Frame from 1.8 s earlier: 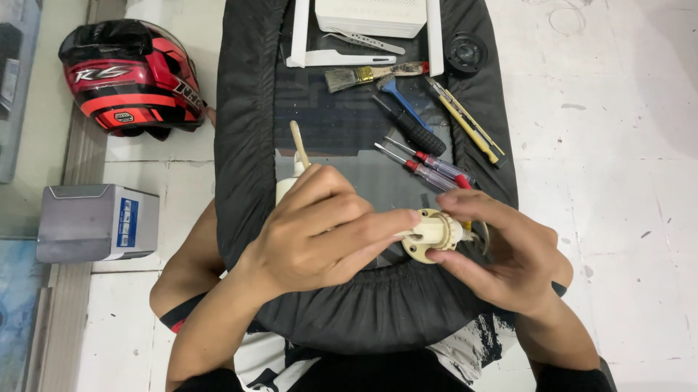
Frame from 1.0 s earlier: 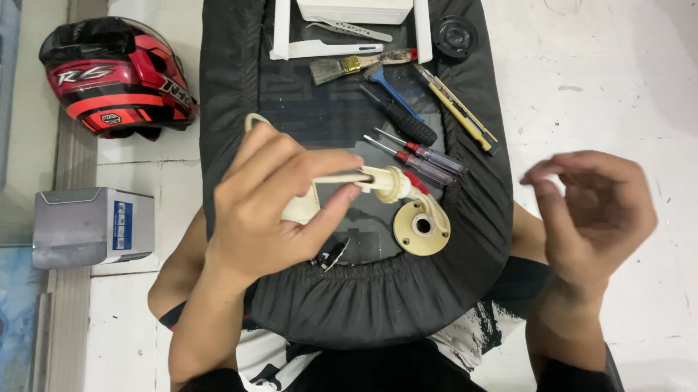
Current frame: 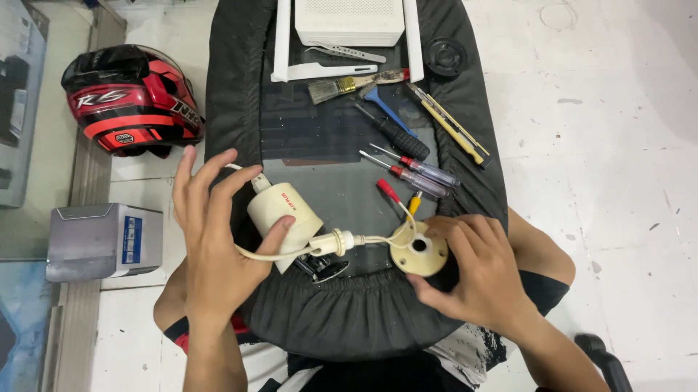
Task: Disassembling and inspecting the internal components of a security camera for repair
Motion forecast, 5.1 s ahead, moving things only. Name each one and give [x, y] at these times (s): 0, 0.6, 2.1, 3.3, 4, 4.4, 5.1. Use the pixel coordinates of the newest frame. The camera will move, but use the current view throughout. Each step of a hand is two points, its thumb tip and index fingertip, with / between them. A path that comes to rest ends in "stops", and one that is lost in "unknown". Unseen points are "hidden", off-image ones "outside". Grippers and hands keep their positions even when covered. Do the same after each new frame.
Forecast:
cream security camera housing with cable: [285, 219] [285, 219] [288, 220] [283, 225] [328, 257] [347, 239] [349, 236]
round cream mounting base: [419, 248] [486, 87] [427, 24] hidden hidden hidden hidden
black camera lens and circuit module: [320, 265] [320, 265] [320, 265] [313, 262] [362, 282] [381, 245] [379, 260]
round infrared LED ring board: [330, 272] [330, 272] [330, 272] [331, 274] [387, 293] hidden hidden
left hand: [288, 213]/[257, 173] [266, 236]/[248, 187] [208, 366]/[216, 347] [260, 267]/[298, 221] [313, 289]/[340, 242] [327, 284]/[324, 216] [127, 234]/[112, 243]
right hand: [410, 274]/[434, 236] [481, 109]/[501, 72] [596, 289]/[597, 287] [297, 175]/[305, 161] [240, 157]/[183, 153] [327, 280]/[332, 199] [333, 266]/[337, 210]

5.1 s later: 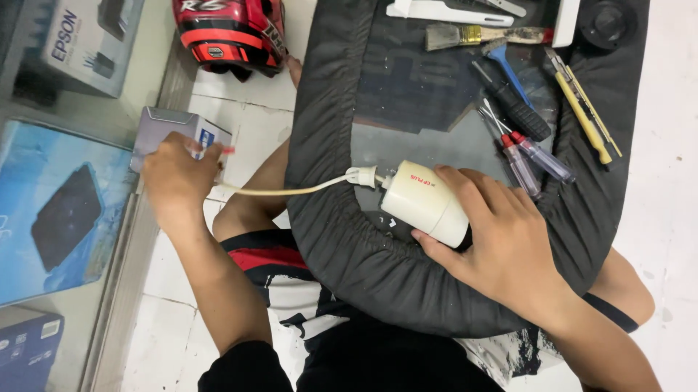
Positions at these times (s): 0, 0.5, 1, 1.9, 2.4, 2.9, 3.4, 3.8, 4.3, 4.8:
cream security camera housing with cable: [425, 204] [448, 199] [420, 209] [427, 225] [427, 229] [424, 231] [423, 228] [423, 231] [424, 239] [429, 230]
black camera lens and circuit module: [467, 237] [488, 216] [475, 218] [506, 254] [513, 258] [510, 266] [503, 257] [503, 259] [503, 267] [510, 260]
left hand: [216, 142]/[200, 147] [438, 244]/[478, 151] [443, 204]/[476, 160] [437, 201]/[460, 196] [431, 203]/[453, 197] [429, 205]/[451, 196] [445, 207]/[454, 193] [451, 208]/[458, 195] [438, 214]/[447, 205] [439, 227]/[454, 216]
right hand: [418, 228]/[441, 171] [446, 249]/[479, 159] [475, 229]/[494, 177] [497, 249]/[504, 210] [513, 248]/[506, 212] [515, 260]/[505, 220] [497, 249]/[506, 219] [498, 250]/[507, 221] [505, 264]/[507, 223] [517, 245]/[499, 215]

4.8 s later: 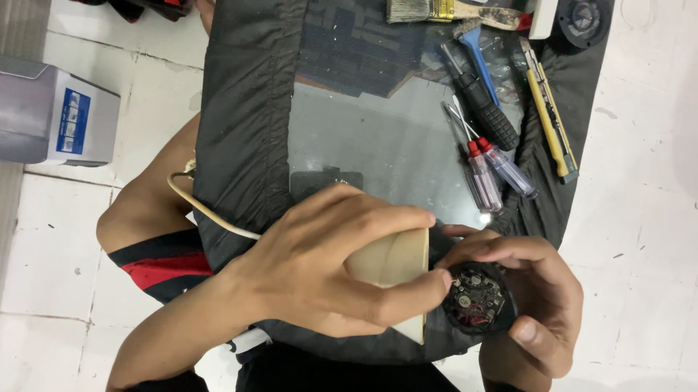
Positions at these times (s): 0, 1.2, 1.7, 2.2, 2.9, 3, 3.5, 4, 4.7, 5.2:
cream security camera housing with cable: [390, 270] [390, 262] [388, 265] [388, 265] [381, 253] [381, 254] [380, 251] [377, 255] [386, 245] [383, 235]
black camera lens and circuit module: [478, 297] [477, 303] [474, 309] [465, 308] [464, 289] [464, 287] [451, 285] [442, 288] [450, 275] [446, 265]
left hand: [411, 285]/[439, 286] [438, 295]/[433, 297] [441, 318]/[436, 323] [441, 313]/[436, 317] [442, 311]/[430, 292] [443, 308]/[430, 291] [431, 297]/[420, 286] [430, 319]/[412, 301] [436, 297]/[424, 280] [429, 292]/[403, 276]
right hand: [519, 327]/[482, 264] [520, 302]/[458, 254] [518, 309]/[452, 260] [522, 318]/[448, 262] [433, 333]/[452, 238] [434, 329]/[454, 236] [452, 312]/[479, 243] [471, 292]/[482, 245] [445, 313]/[521, 284] [488, 330]/[501, 261]

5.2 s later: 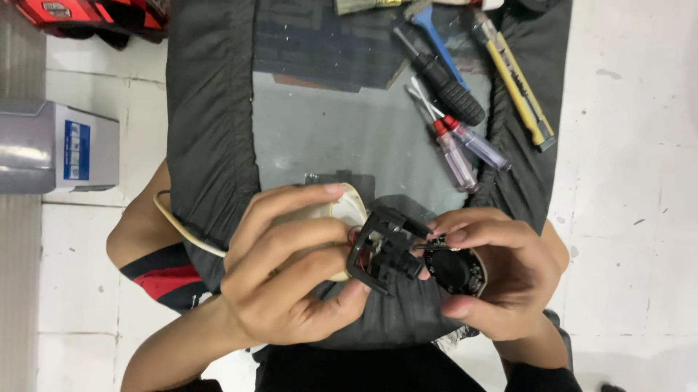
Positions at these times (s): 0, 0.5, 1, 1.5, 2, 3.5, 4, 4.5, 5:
cream security camera housing with cable: [322, 226] [318, 227] [318, 228] [310, 236] [307, 243] [326, 233] [340, 246] [344, 259] [367, 269]
black camera lens and circuit module: [385, 249] [374, 243] [373, 247] [372, 232] [376, 235] [393, 251] [411, 255] [428, 267] [456, 288]
round infrared LED ring board: [456, 269] [456, 264] [455, 260] [450, 264] [450, 258] [452, 262] [465, 257] [482, 274] [441, 253]
left hand: [364, 276]/[350, 264] [349, 266]/[345, 248] [349, 270]/[345, 252] [346, 259]/[340, 241] [352, 265]/[342, 246] [372, 272]/[357, 268] [385, 285]/[373, 273] [394, 289]/[386, 279] [439, 295]/[431, 294]
right hand: [449, 309]/[461, 240] [461, 283]/[455, 237] [460, 276]/[455, 237] [462, 300]/[455, 235] [458, 283]/[456, 233] [467, 295]/[454, 229] [466, 290]/[454, 221] [460, 304]/[451, 232] [436, 341]/[437, 236]

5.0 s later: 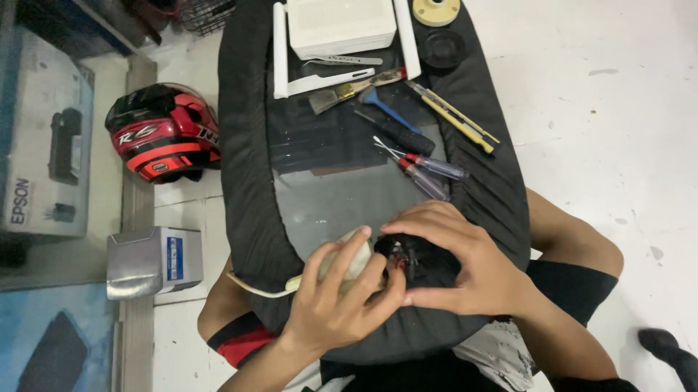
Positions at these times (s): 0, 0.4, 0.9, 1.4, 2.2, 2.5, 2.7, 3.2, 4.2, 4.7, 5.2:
cream security camera housing with cable: [344, 261] [328, 257] [329, 257] [329, 257] [324, 254] [326, 258] [323, 259] [318, 263] [324, 267] [317, 253] [308, 252]
black camera lens and circuit module: [408, 261] [410, 270] [422, 278] [420, 280] [419, 283] [427, 283] [424, 282] [422, 280] [446, 298] [420, 273] [380, 246]
round infrared LED ring board: [394, 241] [376, 240] [379, 241] [374, 244] [373, 244] [373, 246] [369, 246] [363, 249] hidden hidden [350, 267]
left hand: [398, 269]/[395, 272] [372, 263]/[374, 267] [360, 263]/[370, 270] [357, 262]/[371, 272] [355, 278]/[359, 275] [360, 287]/[366, 273] [356, 287]/[362, 271] [352, 287]/[355, 278] [356, 289]/[358, 299] [348, 274]/[352, 272] [342, 252]/[347, 252]
right hand: [402, 302]/[386, 229] [400, 299]/[405, 248] [410, 314]/[421, 254] [412, 318]/[415, 250] [418, 321]/[421, 255] [430, 324]/[430, 256] [424, 314]/[428, 260] [425, 309]/[422, 252] [442, 313]/[446, 271] [419, 306]/[423, 239] [396, 270]/[400, 219]

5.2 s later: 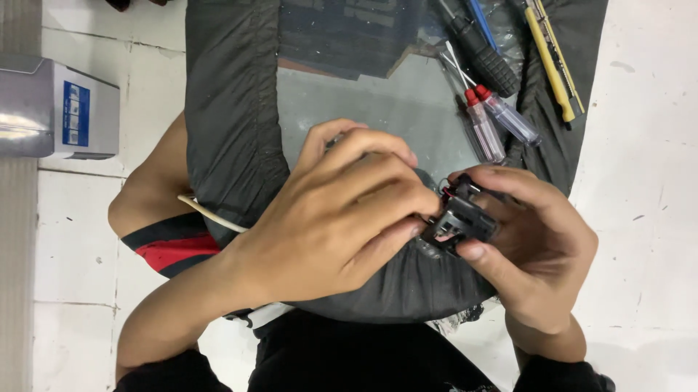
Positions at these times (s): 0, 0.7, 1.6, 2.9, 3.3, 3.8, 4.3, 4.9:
cream security camera housing with cable: [360, 196] [369, 209] [365, 204] [364, 190] [366, 187] [372, 166] [377, 158] [380, 145]
black camera lens and circuit module: [464, 216] [452, 213] [447, 207] [436, 175] [436, 162] [426, 160] [427, 147] [437, 135]
round infrared LED ring board: [433, 246] [433, 246] [433, 246] [463, 230] [442, 206] [477, 206] [480, 201] [480, 199]
left hand: [420, 215]/[423, 215] [418, 221]/[415, 206] [417, 215]/[410, 207] [412, 191]/[404, 182] [409, 180]/[408, 166] [402, 164]/[392, 145] [449, 176]/[449, 167] [462, 162]/[454, 189]
right hand: [464, 249]/[483, 181] [455, 235]/[494, 218] [445, 241]/[482, 214] [432, 264]/[458, 197] [419, 230]/[445, 185] [450, 232]/[468, 179] [445, 238]/[472, 174] [459, 261]/[470, 200]

